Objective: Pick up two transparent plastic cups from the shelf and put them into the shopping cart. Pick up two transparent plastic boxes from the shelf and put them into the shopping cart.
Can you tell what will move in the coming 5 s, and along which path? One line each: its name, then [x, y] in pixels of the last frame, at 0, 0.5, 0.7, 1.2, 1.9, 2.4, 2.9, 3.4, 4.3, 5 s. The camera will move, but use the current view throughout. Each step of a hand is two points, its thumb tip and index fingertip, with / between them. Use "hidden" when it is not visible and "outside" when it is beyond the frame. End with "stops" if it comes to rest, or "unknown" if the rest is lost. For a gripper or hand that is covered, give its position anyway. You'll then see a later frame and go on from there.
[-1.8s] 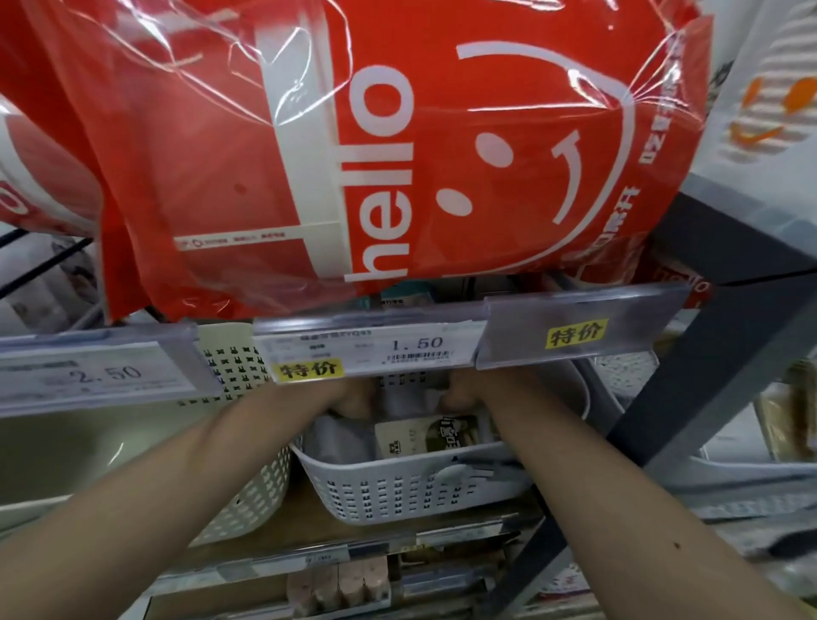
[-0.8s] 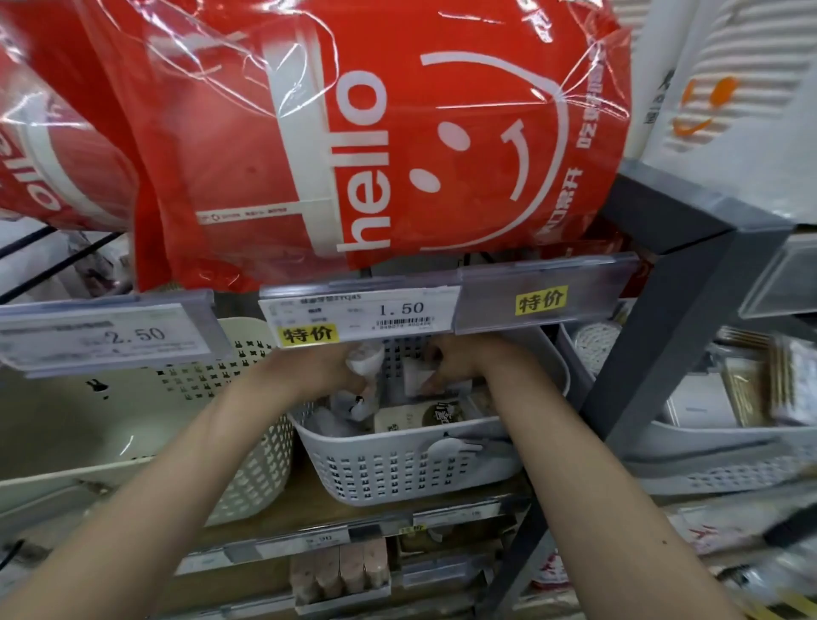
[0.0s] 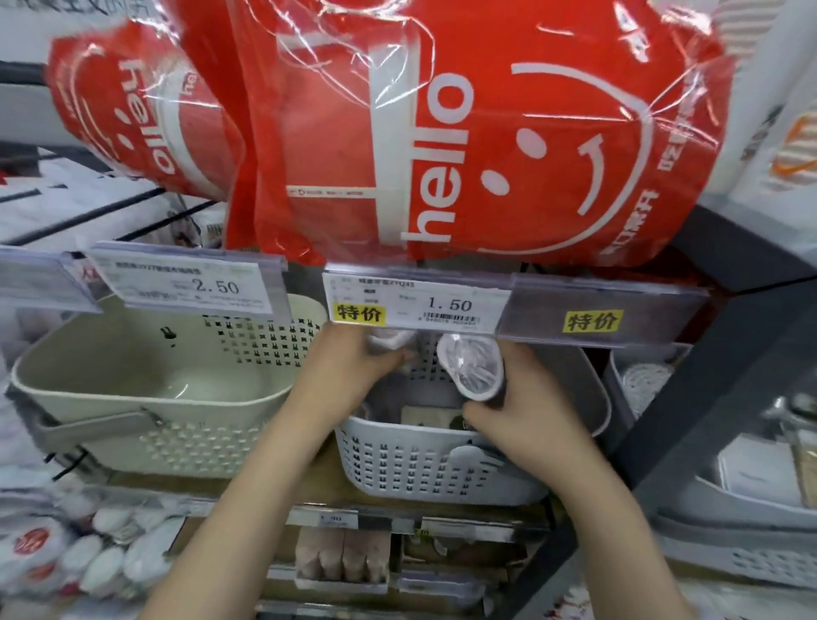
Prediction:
transparent plastic cup: [391, 343] [254, 548] outside hidden hidden outside outside outside outside outside
transparent plastic cup: [471, 366] [452, 438] [329, 545] outside outside outside outside outside outside outside
left hand: [413, 354]/[406, 314] [329, 544]/[225, 502] outside unknown
right hand: [462, 400]/[456, 357] [432, 532]/[434, 418] outside/[283, 559] outside outside outside outside outside outside outside

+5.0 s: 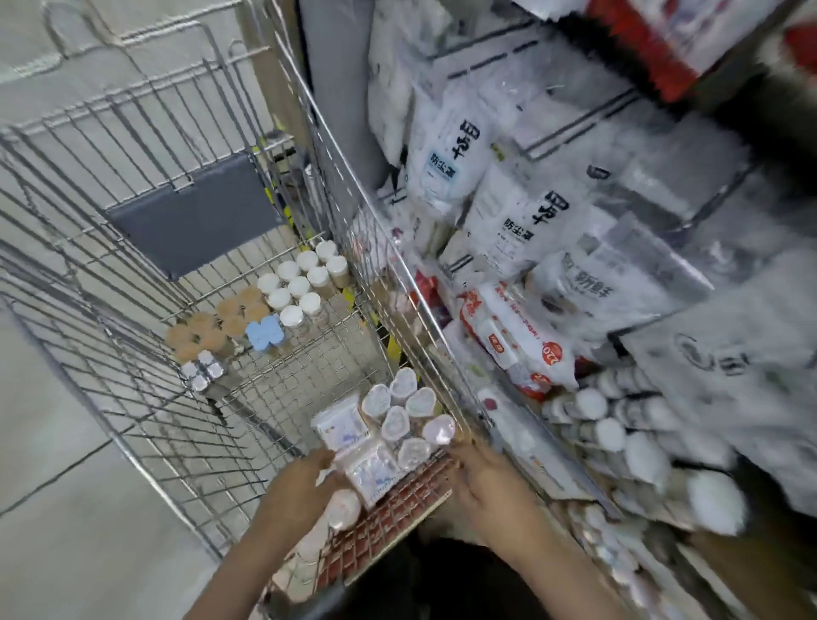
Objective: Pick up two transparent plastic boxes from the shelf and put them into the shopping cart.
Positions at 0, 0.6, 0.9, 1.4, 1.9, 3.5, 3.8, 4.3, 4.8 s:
left hand: [340, 464]/[337, 443] outside outside unknown
right hand: [449, 468]/[438, 445] outside outside unknown

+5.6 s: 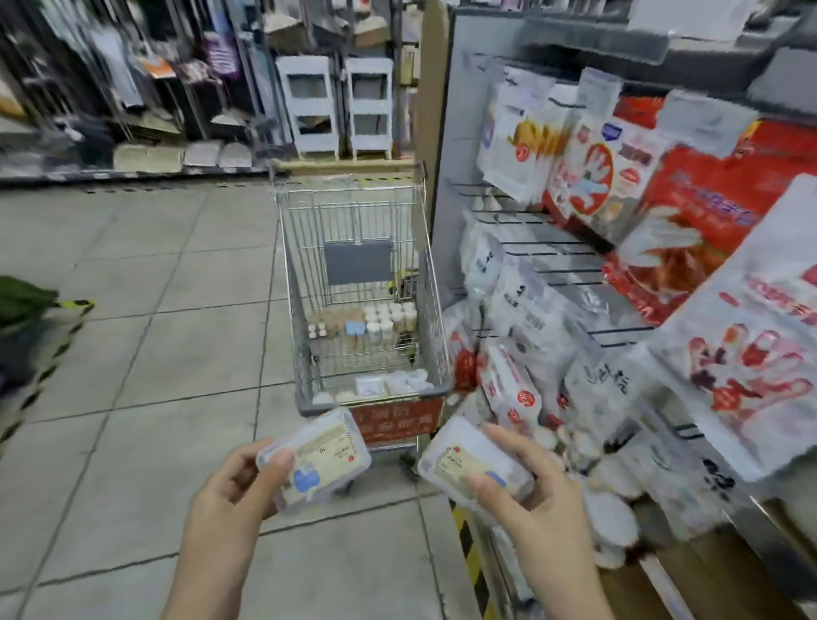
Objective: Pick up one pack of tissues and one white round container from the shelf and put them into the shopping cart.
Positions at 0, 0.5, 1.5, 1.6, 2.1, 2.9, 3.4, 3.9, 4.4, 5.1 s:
transparent plastic box with label: [315, 459] [301, 380] [362, 307] [363, 307] [367, 326] [375, 330] [397, 328] stops
transparent plastic box with label: [475, 468] [426, 369] [402, 317] [401, 324] [398, 328] [401, 331] [399, 324] hidden hidden hidden
left hand: [284, 453]/[293, 446] [277, 376]/[283, 373] [354, 306]/[352, 310] [355, 306]/[354, 311] [361, 326]/[362, 327] [368, 332]/[365, 329] [385, 333]/[383, 333] [378, 365]/[369, 356] [376, 368]/[368, 358] [359, 338]/[360, 338]
right hand: [470, 483]/[477, 438] [424, 370]/[426, 347] [403, 314]/[408, 307] [403, 320]/[409, 318] [400, 323]/[408, 323] [405, 333]/[414, 328] [404, 330]/[408, 333] [411, 332]/[409, 333] [407, 334]/[405, 338] [392, 327]/[391, 330]

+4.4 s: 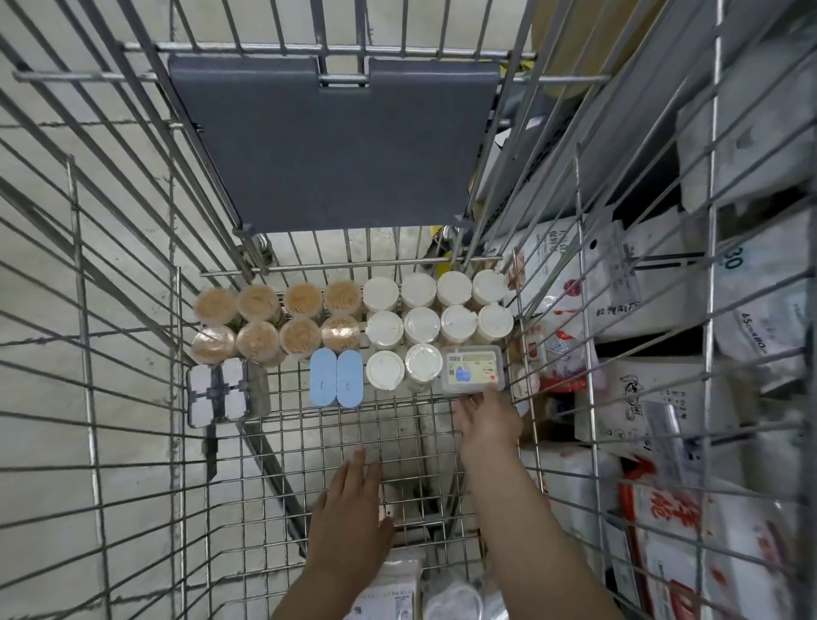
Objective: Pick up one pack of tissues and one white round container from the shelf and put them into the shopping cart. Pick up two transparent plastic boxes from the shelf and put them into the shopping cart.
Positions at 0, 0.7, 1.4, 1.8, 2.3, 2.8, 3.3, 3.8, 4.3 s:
left hand: [395, 505]/[377, 445] [350, 558]/[354, 504] unknown
right hand: [483, 385]/[475, 383] [483, 568]/[470, 539] unknown

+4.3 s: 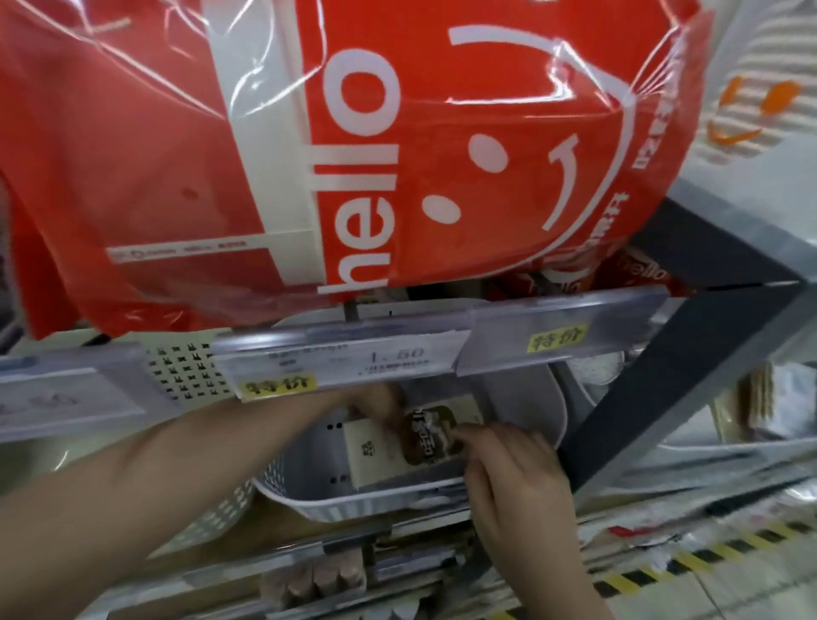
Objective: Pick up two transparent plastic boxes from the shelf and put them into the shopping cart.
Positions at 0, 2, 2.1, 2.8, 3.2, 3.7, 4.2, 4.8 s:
green and cream tissue pack: [414, 438] outside outside outside outside hidden hidden hidden
white round container: [596, 364] [596, 364] [599, 362] [770, 427] outside hidden hidden hidden
left hand: [406, 455]/[401, 432] outside/[407, 591] outside/[453, 610] outside outside unknown
right hand: [479, 448]/[456, 433] [654, 387]/[645, 342] [599, 391]/[592, 322] [714, 451]/[771, 361] outside unknown

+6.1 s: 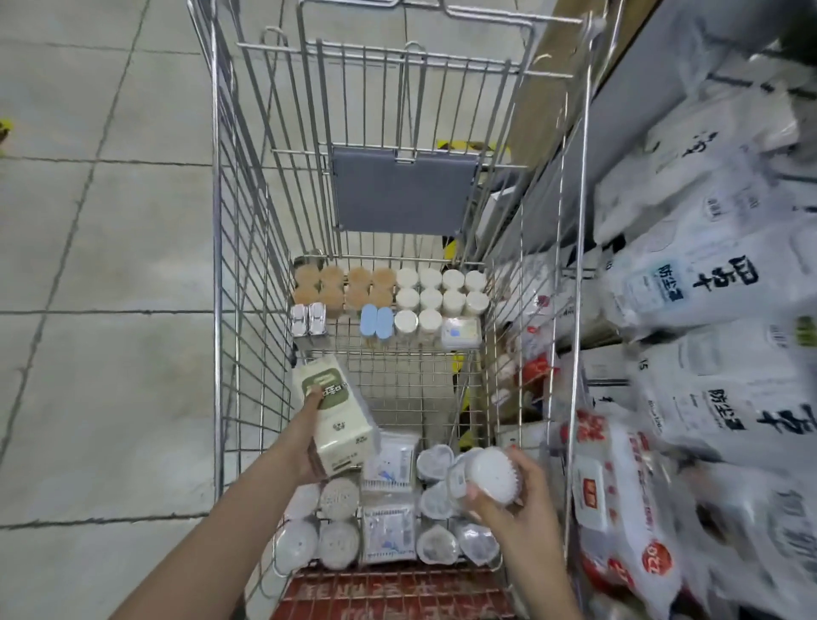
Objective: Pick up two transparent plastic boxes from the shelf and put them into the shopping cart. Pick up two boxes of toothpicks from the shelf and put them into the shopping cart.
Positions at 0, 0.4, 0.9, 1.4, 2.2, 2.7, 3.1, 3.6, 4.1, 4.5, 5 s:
green and cream tissue pack: [336, 413] [323, 391] [325, 390] [321, 383] [311, 389] [311, 389] [311, 389] [311, 389] hidden hidden hidden
white round container: [484, 478] [405, 457] [369, 446] [357, 449] [298, 455] [294, 460] [294, 460] [294, 460] hidden hidden hidden
left hand: [322, 387]/[345, 415] [321, 371]/[311, 401] [314, 379]/[301, 392] [342, 417]/[316, 375] [248, 399]/[239, 381] [241, 405]/[235, 384] [245, 439]/[219, 402] outside unknown
right hand: [463, 495]/[498, 453] [383, 478]/[409, 440] [353, 467]/[375, 431] [337, 468]/[359, 429] [306, 465]/[309, 447] [351, 472]/[350, 460] [422, 544]/[418, 534] outside unknown

